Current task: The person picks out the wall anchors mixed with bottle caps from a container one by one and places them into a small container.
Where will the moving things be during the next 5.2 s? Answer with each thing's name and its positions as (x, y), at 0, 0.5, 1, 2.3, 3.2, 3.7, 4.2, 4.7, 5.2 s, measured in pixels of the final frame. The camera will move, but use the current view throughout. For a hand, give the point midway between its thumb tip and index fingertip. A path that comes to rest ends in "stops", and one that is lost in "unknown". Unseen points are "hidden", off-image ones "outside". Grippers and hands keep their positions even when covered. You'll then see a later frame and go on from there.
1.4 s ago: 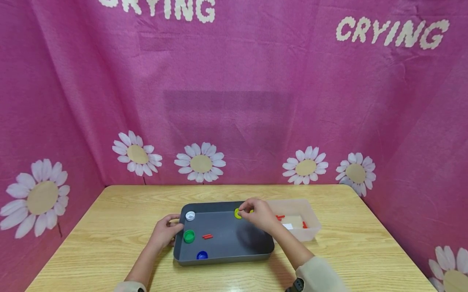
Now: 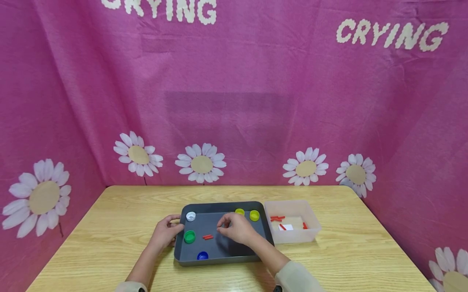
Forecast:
red wall anchor: (208, 238) (208, 238) (209, 237) (215, 231) (229, 220) (239, 214) (247, 210) (254, 207) (266, 206)
right hand: (222, 227) (216, 232) (216, 233) (222, 228) (235, 218) (243, 214) (251, 211) (260, 207) (271, 207)

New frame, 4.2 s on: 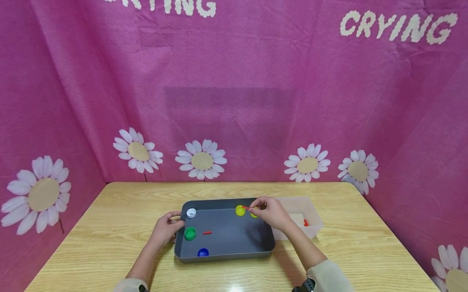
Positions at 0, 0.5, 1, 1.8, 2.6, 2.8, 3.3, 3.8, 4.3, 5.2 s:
red wall anchor: (247, 208) (255, 204) (266, 203) (283, 207) (292, 206) (292, 206) (285, 219) stops
right hand: (252, 208) (261, 205) (271, 205) (287, 208) (295, 206) (295, 206) (295, 207) (291, 205) (278, 205) (255, 208)

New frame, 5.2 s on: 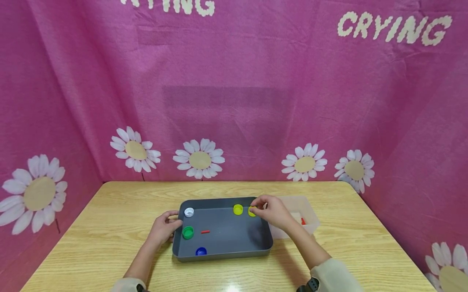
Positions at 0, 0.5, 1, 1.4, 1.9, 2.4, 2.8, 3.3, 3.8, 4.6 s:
red wall anchor: (205, 232) (205, 232) (205, 232) (205, 232) (205, 232) (205, 232) (205, 232) (205, 233) (208, 233) (221, 227)
right hand: (253, 207) (238, 212) (228, 218) (221, 222) (213, 225) (208, 229) (209, 229) (210, 230) (215, 229) (226, 225)

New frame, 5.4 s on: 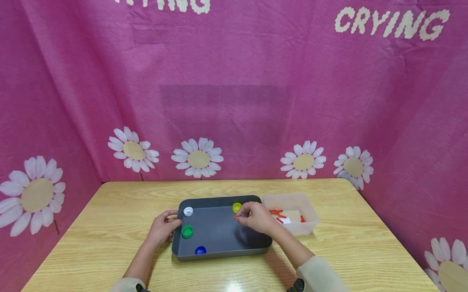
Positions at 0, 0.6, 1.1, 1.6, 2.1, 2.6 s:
red wall anchor: (238, 217) (248, 210) (260, 204) (276, 203) (288, 203) (295, 213)
right hand: (241, 216) (249, 209) (261, 204) (277, 203) (289, 204) (291, 202)

